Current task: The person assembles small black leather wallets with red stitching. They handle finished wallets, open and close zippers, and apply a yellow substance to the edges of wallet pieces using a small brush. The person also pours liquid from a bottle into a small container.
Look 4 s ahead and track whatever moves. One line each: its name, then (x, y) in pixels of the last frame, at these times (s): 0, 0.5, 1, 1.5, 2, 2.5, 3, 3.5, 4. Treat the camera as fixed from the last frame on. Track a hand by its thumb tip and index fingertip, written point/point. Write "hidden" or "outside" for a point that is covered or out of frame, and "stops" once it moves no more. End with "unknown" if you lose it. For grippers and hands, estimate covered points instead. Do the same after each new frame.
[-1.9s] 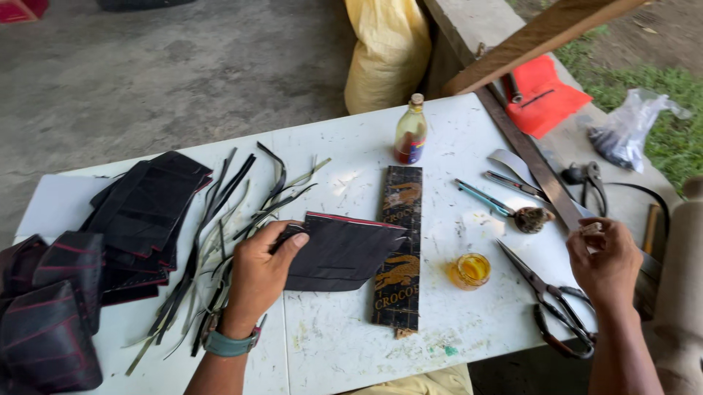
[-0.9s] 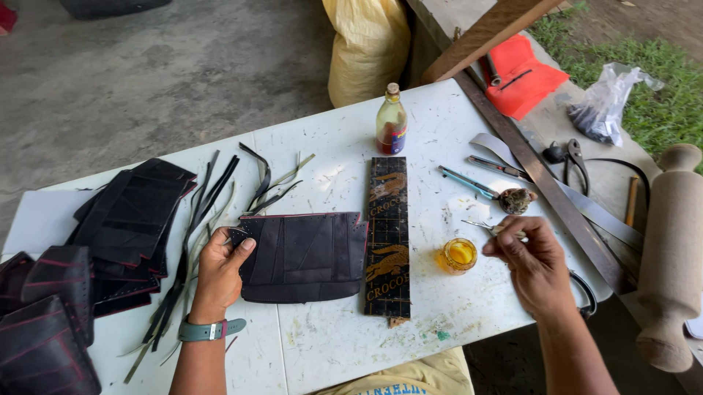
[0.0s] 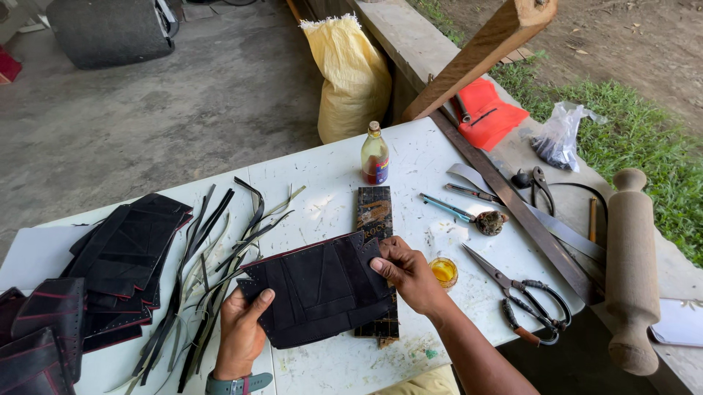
black leather wallet piece with red edge: (316, 290) (333, 283) (332, 285) (333, 286) (321, 302) (330, 324) (347, 335) (366, 345) (366, 348)
small glue applicator brush: hidden hidden hidden hidden (457, 260) (447, 256) (527, 225) (423, 271) (410, 272)
left hand: (271, 293)/(269, 279) (273, 279)/(276, 280) (271, 278)/(274, 276) (269, 278)/(271, 278) (268, 282)/(266, 277) (274, 311)/(274, 297) (298, 297)/(305, 290) (354, 297)/(362, 289) (364, 311)/(375, 301)
right hand: (371, 264)/(382, 272) (394, 255)/(393, 262) (394, 261)/(393, 269) (397, 274)/(394, 279) (473, 265)/(466, 251) (441, 256)/(450, 255) (536, 233)/(536, 226) (434, 279)/(430, 268) (420, 283)/(418, 274)

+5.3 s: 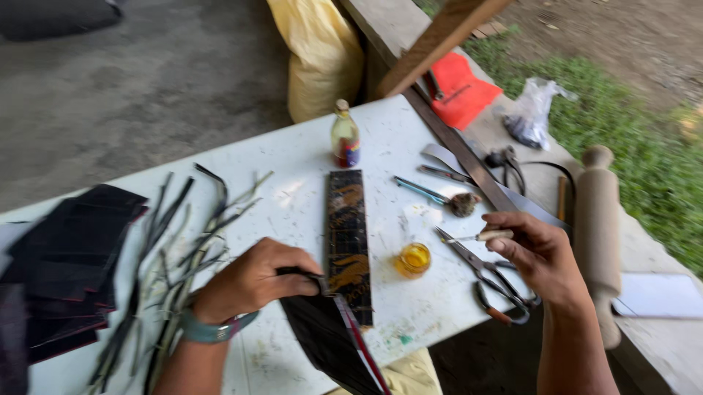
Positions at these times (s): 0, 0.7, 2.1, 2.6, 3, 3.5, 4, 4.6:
black leather wallet piece with red edge: (333, 338) (348, 341) (346, 380) (340, 373) (339, 374) (324, 366) (279, 328) (324, 259)
small glue applicator brush: (481, 236) (393, 277) (377, 315) (371, 298) (379, 318) (405, 273) (415, 252) (379, 305)
left hand: (315, 292)/(318, 280) (346, 308)/(352, 290) (323, 349)/(335, 337) (326, 353)/(337, 340) (320, 354)/(331, 343) (306, 356)/(312, 344) (270, 336)/(276, 321) (301, 293)/(290, 294)
right hand: (485, 247)/(480, 231) (407, 279)/(407, 271) (398, 316)/(390, 310) (392, 306)/(390, 300) (390, 312)/(392, 308) (416, 275)/(413, 267) (411, 247)/(418, 245) (405, 306)/(404, 308)

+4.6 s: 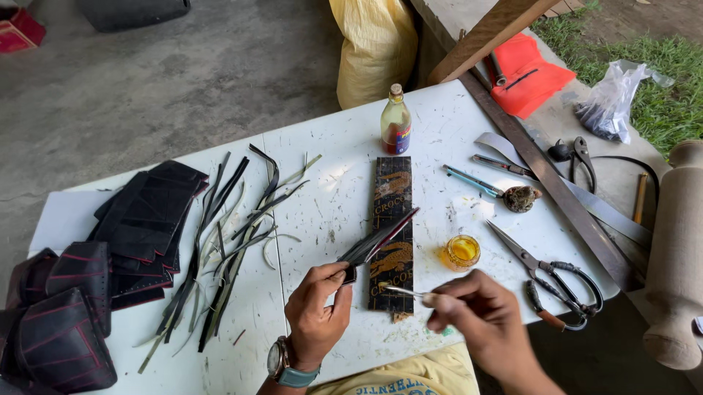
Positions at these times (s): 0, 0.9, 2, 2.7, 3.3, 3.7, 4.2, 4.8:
black leather wallet piece with red edge: (371, 246) (354, 252) (342, 246) (345, 244) (348, 244) (351, 245) (372, 248) (376, 251)
small glue applicator brush: (423, 296) (468, 266) (439, 268) (420, 251) (437, 259) (426, 263) (410, 253) (453, 240)
left hand: (347, 277)/(337, 276) (325, 279)/(314, 276) (373, 271)/(373, 264) (374, 267)/(372, 263) (376, 268)/(374, 262) (378, 264)/(375, 258) (351, 260)/(353, 256) (364, 271)/(360, 262)
right hand: (451, 300)/(450, 302) (467, 268)/(470, 262) (461, 264)/(454, 257) (434, 253)/(428, 249) (444, 258)/(440, 251) (451, 262)/(446, 251) (422, 266)/(433, 267) (459, 253)/(468, 252)

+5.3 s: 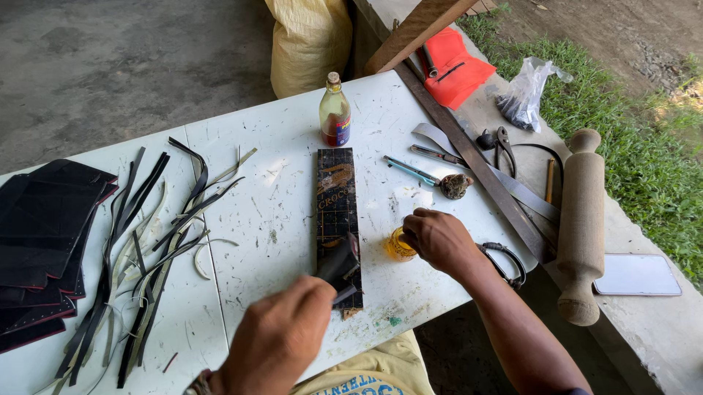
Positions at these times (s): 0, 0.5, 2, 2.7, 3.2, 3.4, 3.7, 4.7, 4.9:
black leather wallet piece with red edge: (338, 269) (350, 256) (336, 256) (322, 245) (337, 231) (339, 221) (341, 228) (294, 263) (296, 259)
small glue applicator brush: (405, 237) (422, 255) (464, 212) (388, 161) (412, 191) (399, 248) (358, 255) (405, 234) (412, 231)
left hand: (327, 301)/(325, 294) (346, 291)/(350, 278) (322, 275)/(317, 268) (266, 298)/(180, 266) (315, 251)/(307, 240) (304, 249)/(295, 244) (317, 257)/(303, 262) (320, 289)/(316, 271) (323, 287)/(323, 273)
right hand: (402, 234)/(415, 233) (446, 265)/(450, 257) (481, 215)/(470, 203) (399, 169)/(413, 154) (421, 204)/(420, 185) (419, 254)/(404, 238) (378, 260)/(366, 247) (402, 233)/(413, 229) (409, 225)/(419, 225)

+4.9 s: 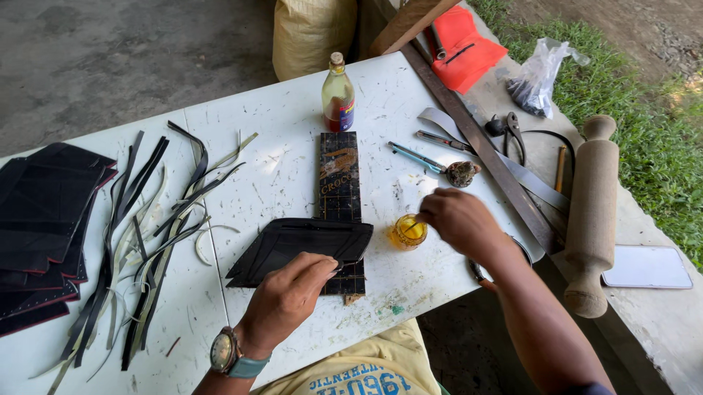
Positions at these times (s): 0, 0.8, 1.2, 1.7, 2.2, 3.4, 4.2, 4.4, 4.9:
black leather wallet piece with red edge: (302, 248) (322, 237) (307, 236) (289, 242) (292, 255) (313, 236) (308, 246) (322, 233) (323, 228)
small glue applicator brush: (418, 222) (343, 172) (337, 165) (325, 172) (337, 171) (373, 183) (369, 170) (396, 169) (385, 237)
left hand: (329, 277)/(330, 262) (321, 239)/(302, 230) (299, 248)/(287, 239) (286, 235)/(276, 232) (289, 248)/(287, 235) (279, 230)/(275, 228) (282, 230)/(273, 215) (302, 249)/(291, 244) (337, 254)/(332, 248)
right hand: (416, 215)/(426, 216) (364, 184)/(364, 172) (351, 176)/(350, 164) (339, 181)/(339, 168) (347, 179)/(345, 167) (377, 188)/(375, 176) (374, 177)/(372, 166) (396, 183)/(394, 168) (397, 251)/(399, 236)

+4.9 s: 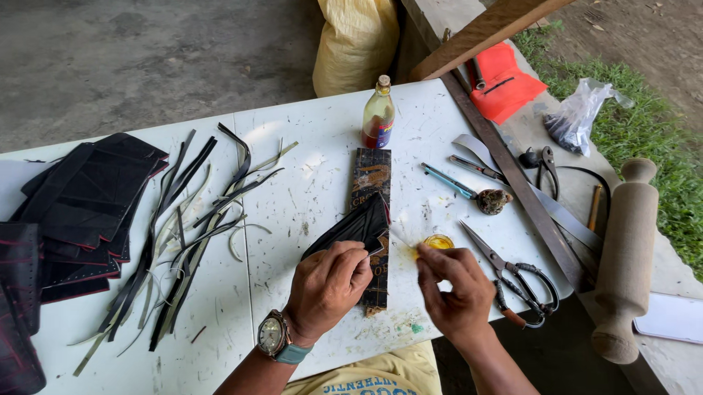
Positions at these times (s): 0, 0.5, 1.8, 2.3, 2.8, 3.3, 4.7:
black leather wallet piece with red edge: (354, 233) (358, 234) (320, 263) (370, 323) (358, 328) (345, 321) (333, 268)
small glue applicator brush: (411, 248) (405, 247) (458, 242) (432, 270) (391, 281) (396, 293) (433, 255)
left hand: (364, 259)/(361, 252) (365, 260)/(362, 252) (347, 289)/(347, 276) (347, 287)/(349, 278) (349, 296)/(350, 283) (348, 310)/(355, 298) (338, 287)/(356, 286)
right hand: (421, 262)/(425, 248) (411, 265)/(411, 249) (455, 244)/(459, 235) (452, 268)/(446, 257) (412, 279)/(407, 270) (416, 292)/(412, 286) (428, 253)/(441, 252)

